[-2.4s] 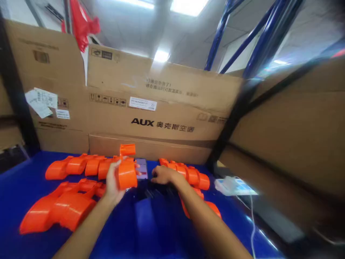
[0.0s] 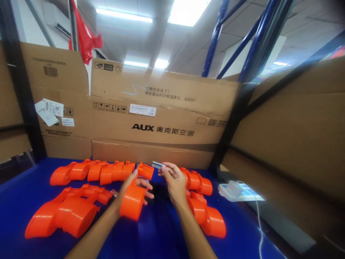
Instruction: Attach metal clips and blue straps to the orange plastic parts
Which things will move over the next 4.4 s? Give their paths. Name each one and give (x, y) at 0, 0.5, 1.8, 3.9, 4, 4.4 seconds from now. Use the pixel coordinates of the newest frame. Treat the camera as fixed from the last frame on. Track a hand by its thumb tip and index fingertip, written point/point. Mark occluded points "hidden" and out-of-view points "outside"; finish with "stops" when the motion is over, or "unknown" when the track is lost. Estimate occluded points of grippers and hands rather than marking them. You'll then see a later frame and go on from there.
orange plastic tape dispenser body: (134, 196) (139, 194) (143, 196) (132, 190) stops
thin silver metal blade: (157, 165) (158, 165) (161, 165) (138, 159) stops
left hand: (139, 169)/(148, 185) (139, 169)/(150, 176) (143, 173)/(146, 172) (131, 166)/(138, 176) stops
right hand: (163, 167)/(164, 163) (163, 167)/(164, 164) (166, 167)/(166, 163) (157, 188)/(149, 171) (157, 188)/(149, 172) (157, 185)/(151, 172)

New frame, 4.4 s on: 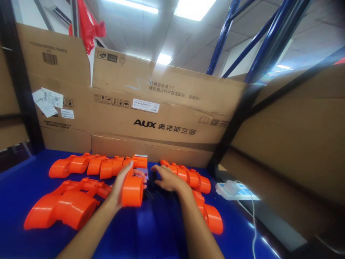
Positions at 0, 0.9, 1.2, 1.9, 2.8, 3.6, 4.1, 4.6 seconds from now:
orange plastic tape dispenser body: (133, 186) (141, 197) (142, 198) (139, 196) (138, 197) (142, 200) stops
thin silver metal blade: (141, 156) (144, 162) (144, 162) (143, 161) (144, 162) (144, 165) stops
black plastic clip: hidden (152, 164) (146, 167) (143, 165) (144, 165) (144, 169) stops
small blue plastic piece: hidden hidden hidden hidden hidden (161, 167) (155, 175) (153, 174)
left hand: (133, 162)/(140, 172) (146, 171)/(144, 169) (147, 173)/(146, 168) (144, 171)/(142, 170) (144, 171)/(142, 171) (147, 173)/(146, 169) stops
right hand: (157, 181)/(151, 168) (156, 170)/(154, 162) (154, 173)/(148, 166) (167, 163)/(164, 158) (164, 181)/(159, 177) (160, 166)/(161, 166) (156, 176)/(156, 176) (155, 179)/(154, 178)

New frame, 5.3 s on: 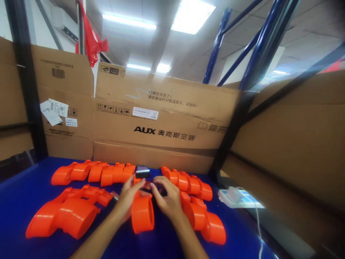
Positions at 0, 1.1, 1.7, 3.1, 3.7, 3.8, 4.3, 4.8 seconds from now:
orange plastic tape dispenser body: (143, 209) (142, 222) (134, 207) (149, 213) (159, 195) (159, 196) (159, 196) (155, 194)
small blue plastic piece: (150, 181) (146, 183) (130, 172) (141, 179) (140, 181) stops
curved blue plastic strap: hidden hidden (159, 198) (152, 175) (159, 177) (158, 177) stops
left hand: (146, 179)/(144, 176) (151, 185)/(152, 177) (129, 171)/(141, 170) (143, 181)/(147, 172) (145, 181)/(141, 170) (145, 181)/(141, 170) (145, 182)/(140, 169) (142, 182)/(139, 165)
right hand: (154, 184)/(153, 184) (152, 181)/(156, 180) (160, 205)/(157, 198) (157, 178)/(156, 176) (164, 182)/(162, 173) (163, 183)/(161, 175) (161, 183)/(159, 175) (159, 186)/(159, 171)

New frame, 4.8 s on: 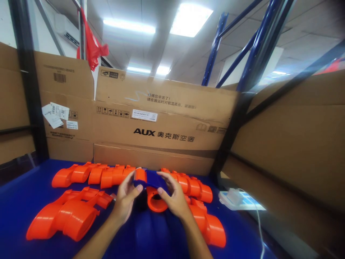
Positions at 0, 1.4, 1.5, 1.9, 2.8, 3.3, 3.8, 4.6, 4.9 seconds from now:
orange plastic tape dispenser body: (154, 196) (145, 177) (145, 177) (144, 177) (156, 198) (155, 181) (150, 179) (159, 175) (158, 176)
curved blue plastic strap: (155, 181) (152, 186) (152, 186) (151, 186) (147, 181) (146, 173) (142, 169) hidden hidden
left hand: (141, 184)/(138, 167) (141, 181)/(136, 171) (141, 181)/(136, 171) (140, 181)/(134, 173) (134, 177)/(137, 178) (138, 176)/(139, 173) (137, 175)/(136, 170) (135, 175)/(136, 176) (135, 175)/(136, 176)
right hand: (158, 187)/(158, 172) (152, 192)/(156, 172) (152, 193)/(156, 173) (151, 194)/(155, 173) (166, 181)/(156, 176) (166, 179)/(158, 172) (155, 186)/(158, 174) (156, 173)/(164, 168) (157, 177)/(165, 168)

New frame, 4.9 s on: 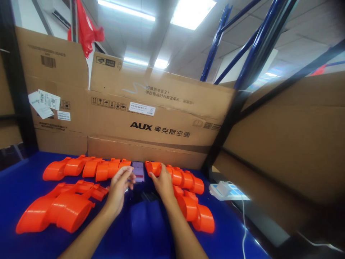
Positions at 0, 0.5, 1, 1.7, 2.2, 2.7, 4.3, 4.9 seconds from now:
orange plastic tape dispenser body: (168, 171) (168, 171) (168, 171) (165, 173) (170, 163) (140, 185) (125, 194) (135, 197)
left hand: (132, 168)/(132, 169) (132, 169)/(132, 170) (132, 169)/(131, 170) (132, 170)/(132, 171) (135, 171)/(136, 171) (131, 168)/(137, 167) (128, 165)/(133, 181) (137, 171)/(140, 186)
right hand: (153, 171)/(161, 162) (152, 179)/(159, 165) (159, 184)/(160, 165) (167, 180)/(161, 167) (172, 172)/(166, 158) (141, 202)/(132, 174) (129, 171)/(129, 170) (158, 165)/(156, 165)

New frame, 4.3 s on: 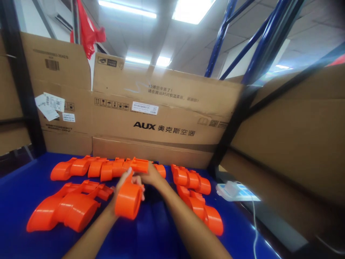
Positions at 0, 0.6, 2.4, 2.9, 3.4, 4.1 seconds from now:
orange plastic tape dispenser body: (130, 196) (139, 198) (140, 200) (139, 199) (137, 198) (139, 205)
thin silver metal blade: hidden (160, 166) (147, 166) (145, 164) (143, 164) (148, 168)
black plastic clip: hidden hidden hidden hidden (160, 191) (163, 169)
left hand: (132, 166)/(137, 182) (141, 172)/(144, 187) (142, 172)/(143, 175) (142, 171)/(143, 180) (138, 170)/(141, 183) (143, 175)/(144, 175)
right hand: (133, 172)/(133, 170) (162, 165)/(160, 165) (157, 173)/(153, 179) (158, 195)/(158, 196) (159, 192)/(160, 192) (163, 172)/(162, 164)

